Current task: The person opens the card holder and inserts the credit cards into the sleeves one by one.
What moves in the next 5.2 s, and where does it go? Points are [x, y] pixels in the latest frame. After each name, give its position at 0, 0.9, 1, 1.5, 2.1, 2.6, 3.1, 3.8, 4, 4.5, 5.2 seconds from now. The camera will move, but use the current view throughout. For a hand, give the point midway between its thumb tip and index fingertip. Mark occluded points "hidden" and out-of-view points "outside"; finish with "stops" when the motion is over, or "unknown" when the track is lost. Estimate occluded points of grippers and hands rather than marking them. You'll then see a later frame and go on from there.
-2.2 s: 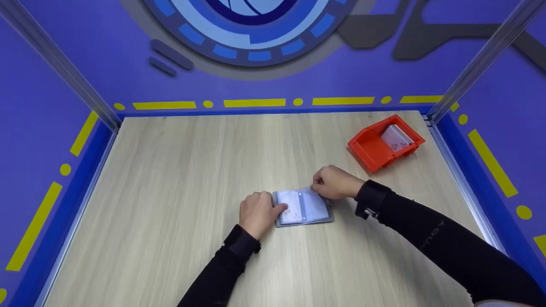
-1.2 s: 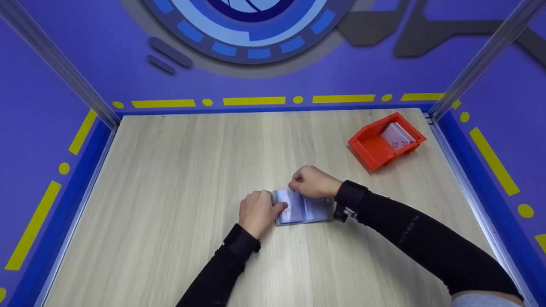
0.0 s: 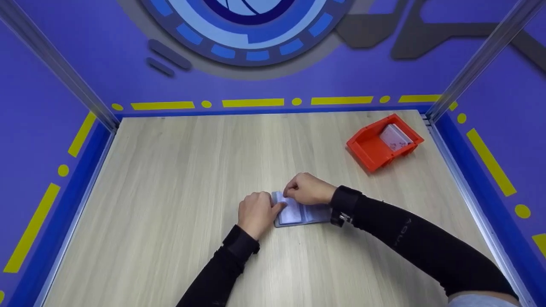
pale pink patterned card: [394, 138] [394, 138] [394, 138] [394, 138] [389, 137] [390, 136] [390, 137] [390, 134] [391, 133] [388, 134] [366, 136]
right hand: [290, 199] [320, 170] [327, 164] [362, 143] [393, 139] [400, 143] [399, 141] [401, 139] [401, 139] [393, 139] [372, 138]

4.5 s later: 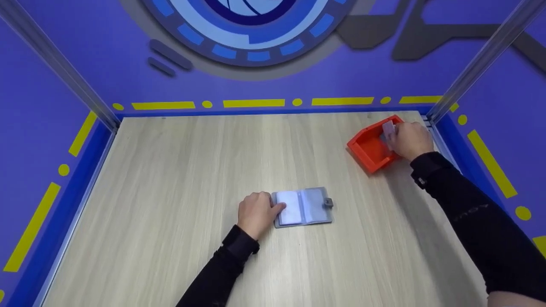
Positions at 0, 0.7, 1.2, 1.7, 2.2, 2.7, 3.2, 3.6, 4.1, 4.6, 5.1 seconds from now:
pale pink patterned card: [389, 135] [366, 137] [345, 148] [326, 166] [314, 188] [311, 199] [310, 203] [310, 202] [308, 204] [305, 202] [302, 205]
right hand: [393, 140] [372, 139] [351, 152] [332, 170] [324, 191] [321, 200] [320, 203] [320, 203] [319, 204] [315, 203] [314, 206]

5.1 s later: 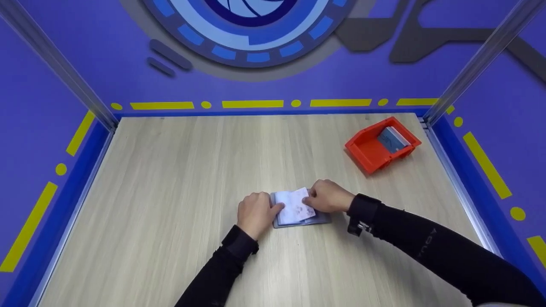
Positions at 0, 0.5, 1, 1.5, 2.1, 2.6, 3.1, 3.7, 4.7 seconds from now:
pale pink patterned card: [301, 205] [297, 206] [294, 206] [293, 207] [289, 207] stops
right hand: [312, 206] [310, 208] [310, 208] [306, 210] [306, 209] [302, 211] [306, 205] [327, 190] [332, 208]

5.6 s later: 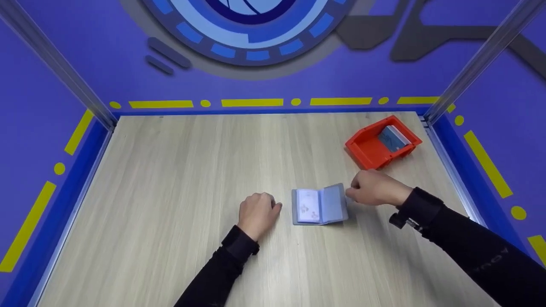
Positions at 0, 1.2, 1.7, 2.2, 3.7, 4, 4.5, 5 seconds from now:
gray card holder: [320, 206] [295, 208] [290, 209] [292, 207] [289, 206] [294, 198] [306, 169] [287, 189]
pale pink patterned card: [308, 206] [290, 207] hidden hidden hidden hidden hidden hidden
left hand: [280, 211] [277, 210] [267, 199] [280, 208] [275, 216] [275, 209] stops
right hand: [355, 200] [303, 197] [289, 202] [295, 210] [298, 202] [302, 193] [311, 174] [295, 193]

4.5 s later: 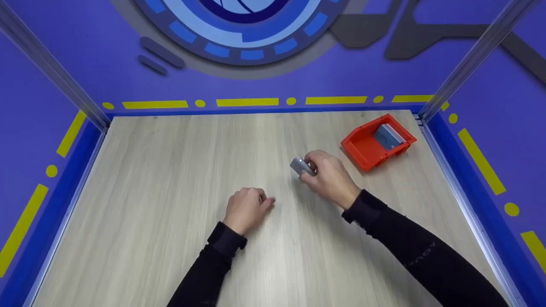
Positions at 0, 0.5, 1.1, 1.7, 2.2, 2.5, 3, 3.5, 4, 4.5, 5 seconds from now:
gray card holder: [301, 168] [283, 188] [287, 194] [294, 203] stops
left hand: [272, 205] [274, 206] [274, 207] [279, 209] [284, 210] [284, 206] [285, 201] [286, 213] stops
right hand: [307, 173] [291, 192] [288, 207] [306, 200] [311, 206] [311, 209] [310, 216] [319, 210] [321, 204] [305, 206] [304, 207]

